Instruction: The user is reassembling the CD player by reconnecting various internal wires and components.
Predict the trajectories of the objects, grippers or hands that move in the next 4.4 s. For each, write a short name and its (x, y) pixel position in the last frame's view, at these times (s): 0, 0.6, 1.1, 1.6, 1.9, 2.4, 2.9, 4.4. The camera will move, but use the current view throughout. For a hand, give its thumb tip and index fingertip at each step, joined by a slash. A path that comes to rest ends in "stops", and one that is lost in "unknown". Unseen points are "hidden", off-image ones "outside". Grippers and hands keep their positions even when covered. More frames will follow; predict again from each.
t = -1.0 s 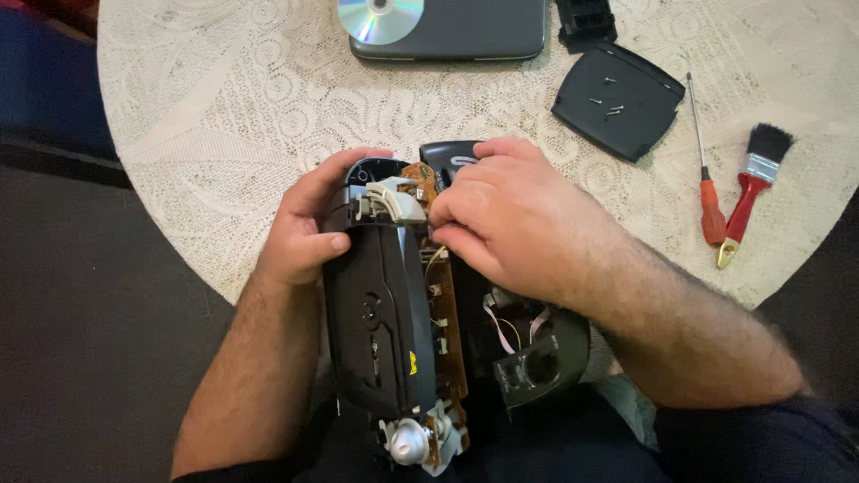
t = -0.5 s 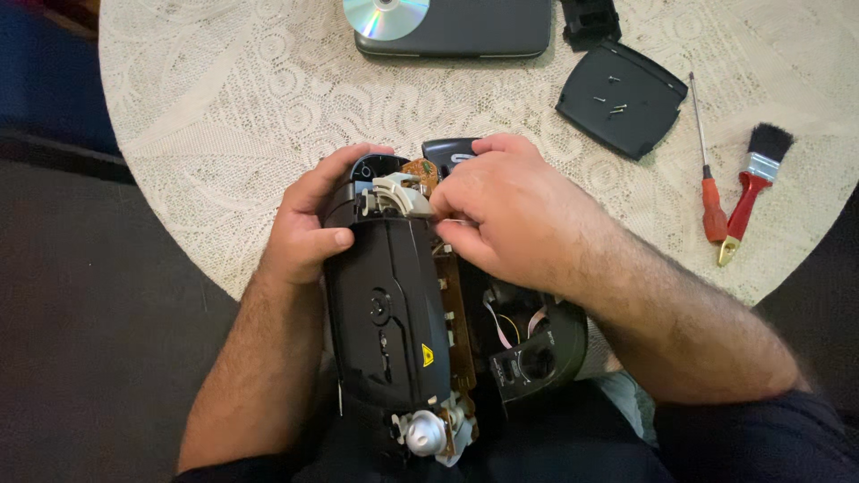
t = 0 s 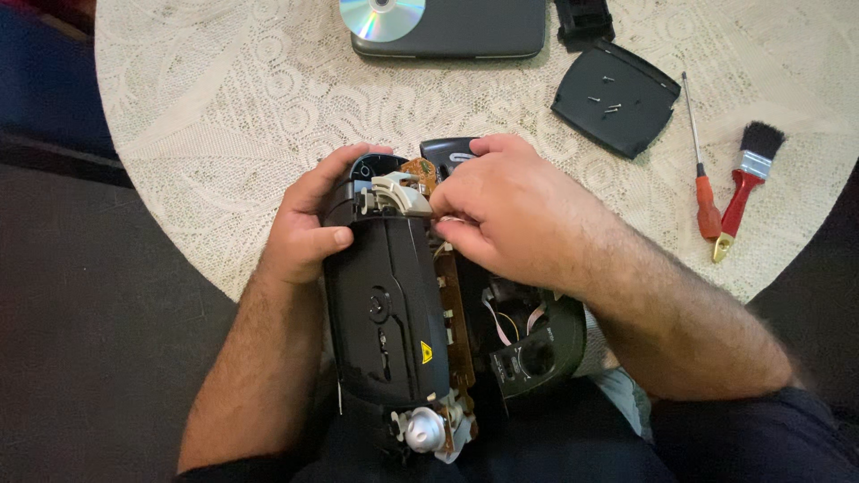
thin colored wires with white connector: (442, 239) (443, 235) (442, 236) (441, 241) (444, 240) (448, 244) (429, 254) (429, 258)
left hand: (349, 237)/(371, 150) (350, 236)/(375, 150) (349, 235)/(376, 152) (348, 236)/(372, 150) (350, 237)/(369, 152) (355, 247)/(362, 162) (335, 255)/(347, 165) (335, 252)/(349, 166)
right hand: (440, 226)/(446, 239) (443, 226)/(467, 236) (441, 223)/(463, 232) (433, 212)/(454, 225) (437, 223)/(450, 239) (450, 220)/(461, 237) (427, 233)/(440, 235) (422, 239)/(433, 239)

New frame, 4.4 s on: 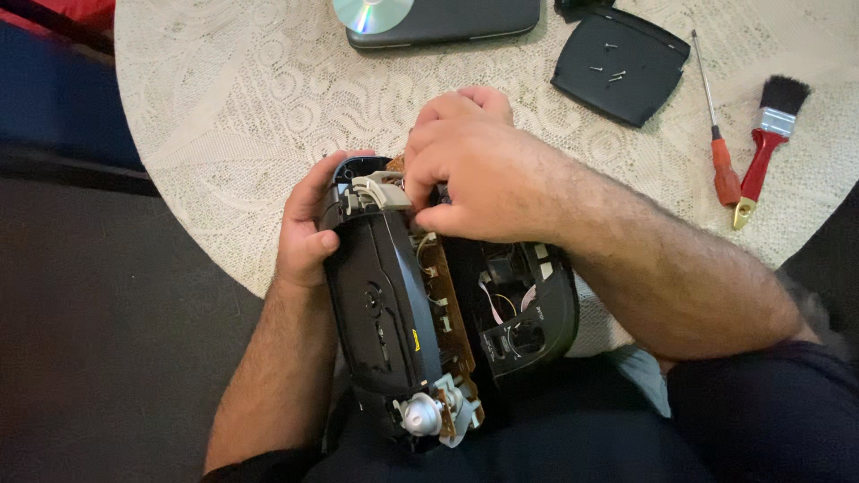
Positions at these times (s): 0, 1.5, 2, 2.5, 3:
black CD player body with circuit board: (396, 301) (357, 290) (366, 290) (396, 289) (382, 280)
black CD player housing half with buttons: (517, 279) (517, 279) (517, 279) (517, 279) (510, 255)
thin colored wires with white connector: (424, 240) (409, 238) (408, 221) (408, 210) (408, 210)
left hand: (333, 240)/(343, 157) (310, 246)/(319, 158) (320, 237)/(320, 149) (343, 216)/(331, 151) (318, 250)/(350, 230)
right hand: (417, 222)/(428, 222) (416, 225)/(422, 225) (430, 217)/(420, 205) (605, 224)/(551, 145) (559, 359)/(539, 284)

